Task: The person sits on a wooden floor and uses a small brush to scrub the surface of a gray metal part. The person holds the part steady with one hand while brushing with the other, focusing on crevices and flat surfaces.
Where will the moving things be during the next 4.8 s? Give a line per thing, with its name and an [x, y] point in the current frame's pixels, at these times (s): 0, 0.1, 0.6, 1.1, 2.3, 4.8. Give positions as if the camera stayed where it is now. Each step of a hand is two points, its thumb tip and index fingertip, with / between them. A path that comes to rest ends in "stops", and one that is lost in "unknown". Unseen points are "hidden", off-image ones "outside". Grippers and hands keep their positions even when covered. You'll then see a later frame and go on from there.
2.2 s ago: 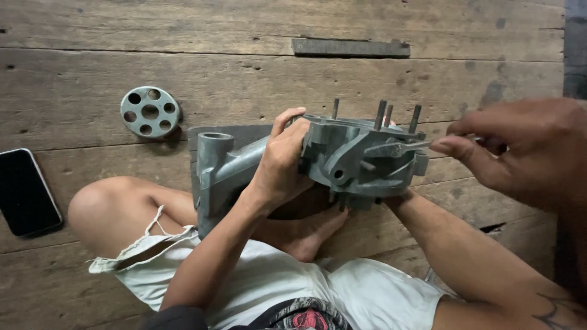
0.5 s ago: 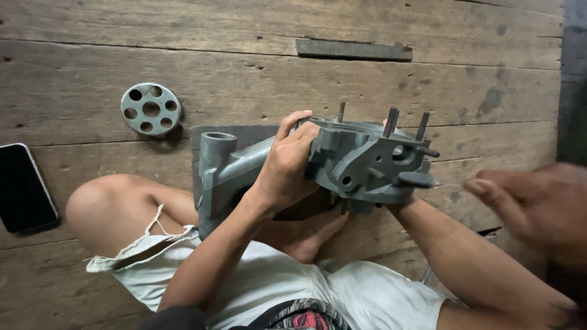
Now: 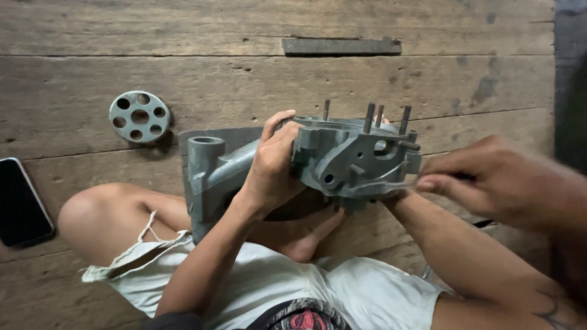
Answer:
small brush: hidden hidden [415, 168] [398, 176] [439, 152] hidden

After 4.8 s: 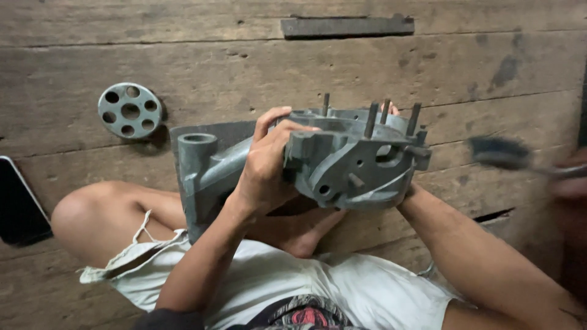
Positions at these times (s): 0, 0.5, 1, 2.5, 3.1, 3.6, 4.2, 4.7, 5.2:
gray metal engine casing with studs: [321, 167] [321, 168] [321, 165] [334, 175] [332, 167] stops
small brush: hidden hidden [470, 161] [454, 173] [437, 195] [426, 201] [426, 182] [405, 193] [440, 162]
left hand: [322, 158]/[311, 147] [320, 157]/[311, 148] [315, 159]/[313, 136] [346, 210]/[304, 103] [356, 206]/[331, 137] [355, 223]/[329, 139] [355, 220]/[326, 137] stops

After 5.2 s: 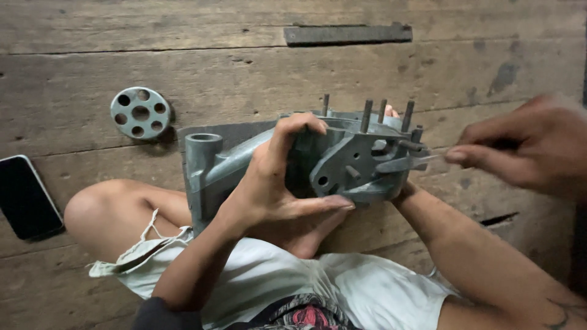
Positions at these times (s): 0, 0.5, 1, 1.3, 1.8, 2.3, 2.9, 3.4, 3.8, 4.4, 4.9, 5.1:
small brush: [429, 159] [413, 178] [398, 188] [397, 186] [417, 173] [449, 163] [426, 167] [405, 189] [425, 173] [419, 174] [417, 175] [411, 171]
right hand: [423, 180]/[423, 182] [438, 177]/[442, 186] [430, 188]/[435, 193] [431, 186]/[433, 191] [438, 177]/[441, 185] [458, 166]/[458, 175] [443, 175]/[445, 183] [442, 190]/[440, 184] [435, 184]/[438, 190] [437, 180]/[445, 176] [427, 188]/[437, 186] [422, 190]/[436, 181]

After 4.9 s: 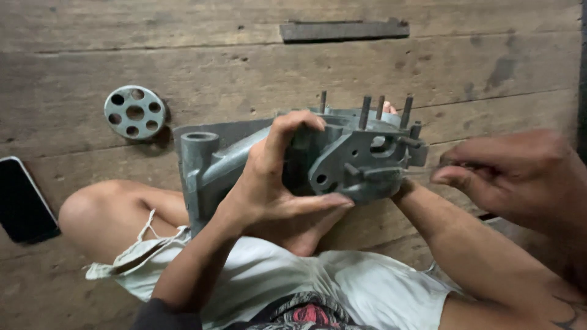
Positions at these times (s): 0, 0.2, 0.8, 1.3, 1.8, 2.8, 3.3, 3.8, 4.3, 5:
gray metal engine casing with studs: [320, 159] [319, 158] [322, 161] [323, 158] [322, 157] [317, 161] [319, 164] [327, 151] [331, 172] [332, 211]
small brush: [416, 172] [410, 168] [394, 188] [417, 164] [392, 146] [429, 174] [433, 173] [278, 265] [204, 268] [244, 298]
left hand: [346, 203]/[317, 125] [345, 206]/[316, 126] [346, 205]/[318, 127] [347, 206]/[319, 128] [346, 204]/[317, 126] [345, 205]/[317, 125] [348, 203]/[323, 122] [365, 174]/[334, 99] [351, 172]/[334, 121] [344, 199]/[332, 151]
right hand: [427, 185]/[437, 183] [422, 188]/[436, 178] [420, 192]/[432, 191] [428, 178]/[434, 175] [408, 163]/[432, 173] [446, 180]/[469, 195] [454, 185]/[484, 196] [332, 194]/[310, 189] [193, 284]/[199, 279] [256, 298]/[263, 281]

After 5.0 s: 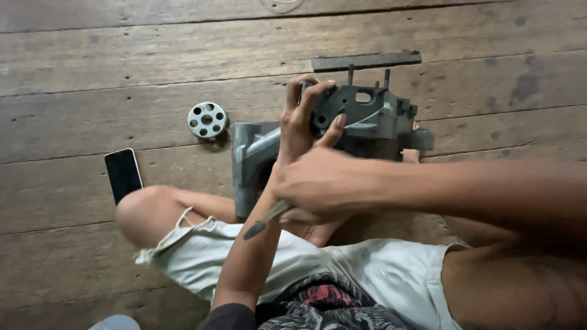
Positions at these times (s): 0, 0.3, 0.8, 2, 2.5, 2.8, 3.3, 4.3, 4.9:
gray metal engine casing with studs: [338, 128] [334, 144] [328, 142] [328, 110] [329, 105] [329, 104] [329, 106] [330, 139] [333, 103]
small brush: [277, 211] [406, 101] [390, 141] [394, 154] [410, 139] [414, 132] [406, 146] [427, 133] [388, 148]
left hand: [345, 118]/[333, 82] [343, 124]/[334, 93] [335, 125]/[330, 93] [326, 113]/[320, 85] [327, 110]/[320, 85] [326, 111]/[320, 85] [326, 109]/[321, 82] [330, 144]/[314, 96] [357, 122]/[332, 65]
right hand: [285, 212]/[292, 199] [418, 107]/[416, 121] [421, 149]/[415, 161] [415, 155]/[420, 160] [424, 149]/[418, 157] [423, 139]/[420, 150] [426, 145]/[423, 154] [444, 143]/[450, 158] [392, 157]/[377, 173]

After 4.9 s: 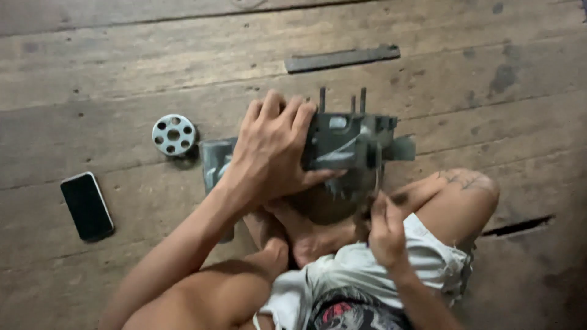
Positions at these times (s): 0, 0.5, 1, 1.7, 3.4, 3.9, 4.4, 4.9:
gray metal engine casing with studs: [314, 153] [327, 148] [331, 136] [327, 129] [296, 144] [286, 158] stops
small brush: [377, 183] [374, 182] [377, 170] [380, 176] [360, 178] [393, 158] [392, 166] [371, 131]
left hand: [342, 173]/[310, 111] [349, 166]/[313, 105] [350, 170]/[318, 107] [350, 161]/[317, 107] [296, 139]/[298, 115] [282, 144]/[285, 117] [290, 156]/[286, 122] [294, 154]/[285, 119]
right hand: [381, 195]/[366, 209] [373, 195]/[363, 215] [381, 179]/[368, 201] [383, 189]/[376, 217] [379, 177]/[389, 199] [409, 176]/[403, 185] [413, 164]/[413, 177] [383, 114]/[394, 125]

